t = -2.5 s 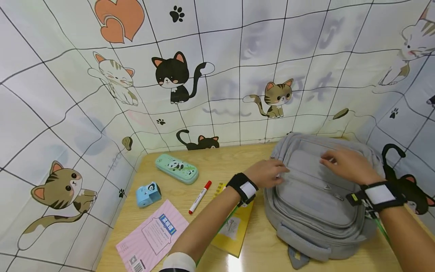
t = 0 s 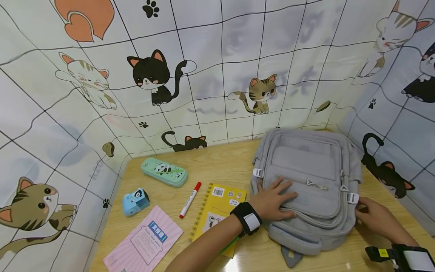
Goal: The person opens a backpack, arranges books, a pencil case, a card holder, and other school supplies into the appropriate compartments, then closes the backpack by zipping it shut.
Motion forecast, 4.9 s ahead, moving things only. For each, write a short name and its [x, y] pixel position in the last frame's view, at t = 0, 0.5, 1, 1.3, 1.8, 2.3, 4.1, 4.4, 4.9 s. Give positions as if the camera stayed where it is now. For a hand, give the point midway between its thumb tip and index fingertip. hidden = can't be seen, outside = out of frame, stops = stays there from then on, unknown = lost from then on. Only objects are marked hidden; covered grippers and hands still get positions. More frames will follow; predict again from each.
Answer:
gray backpack: [307, 189] [299, 190] [297, 189] [294, 188] [292, 186] [292, 183] [291, 186] stops
left hand: [300, 204] [297, 204] [298, 202] [299, 202] [299, 200] [345, 223] [322, 229] [319, 227] [299, 229]
right hand: [356, 205] [350, 209] [351, 222] [350, 220] [349, 226] [350, 224] [337, 209] [325, 229] [329, 227]

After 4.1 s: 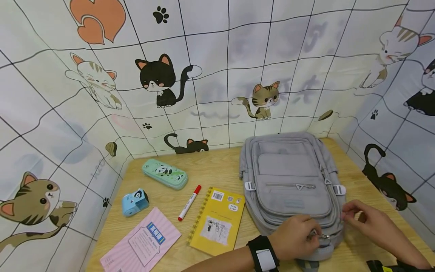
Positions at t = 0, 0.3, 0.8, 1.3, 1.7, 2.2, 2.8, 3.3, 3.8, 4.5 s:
left hand: [322, 237] [319, 235] [299, 236] [279, 229] [285, 231] [266, 221] [246, 193] [244, 178] [242, 172] [238, 171]
right hand: [338, 217] [325, 237] [329, 235] [316, 235] [296, 237] [301, 232] [307, 224] [312, 218] [315, 215] [312, 188]

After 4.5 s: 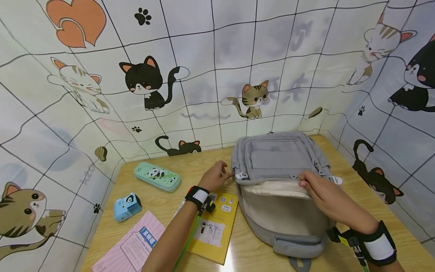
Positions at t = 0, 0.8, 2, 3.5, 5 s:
yellow spiral notebook: [213, 227] [218, 222] [256, 224] hidden [287, 185]
left hand: [231, 171] [211, 215] [236, 201] unknown
right hand: [302, 187] [292, 184] [292, 157] [288, 164] [287, 170]

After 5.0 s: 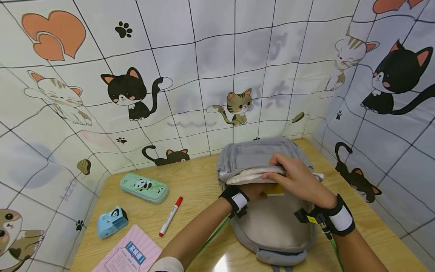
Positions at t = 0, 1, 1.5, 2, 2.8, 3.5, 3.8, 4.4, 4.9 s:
pink booklet: [128, 254] [128, 254] [128, 254] [124, 249] [259, 235] [261, 204] [259, 198] [264, 199] [271, 196]

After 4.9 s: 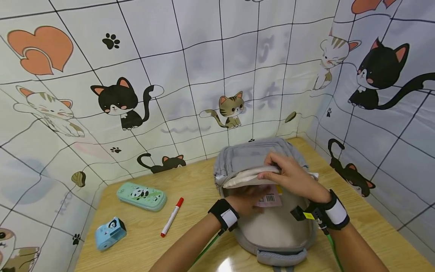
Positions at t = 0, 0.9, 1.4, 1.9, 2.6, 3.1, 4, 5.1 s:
gray backpack: [265, 198] [265, 197] [267, 197] [266, 197] [265, 198] [264, 197] [244, 201] [243, 200]
left hand: [271, 199] [256, 204] [216, 193] [221, 188] [221, 193] [219, 200] [204, 226] [210, 241]
right hand: [266, 174] [267, 181] [274, 230] unknown

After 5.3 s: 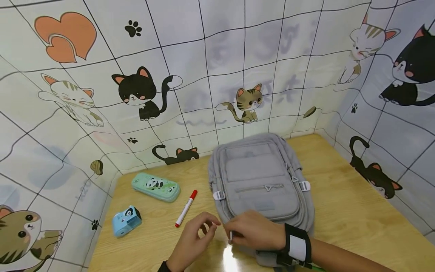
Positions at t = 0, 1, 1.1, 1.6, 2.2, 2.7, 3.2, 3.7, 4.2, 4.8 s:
left hand: [225, 228] [234, 230] [234, 230] [255, 244] [252, 245] [251, 244] [251, 243] [251, 243] [303, 246] [296, 244]
right hand: [233, 242] [261, 260] [263, 260] [259, 246] [274, 247] [298, 240] [314, 232] [320, 226] [316, 228] [314, 218]

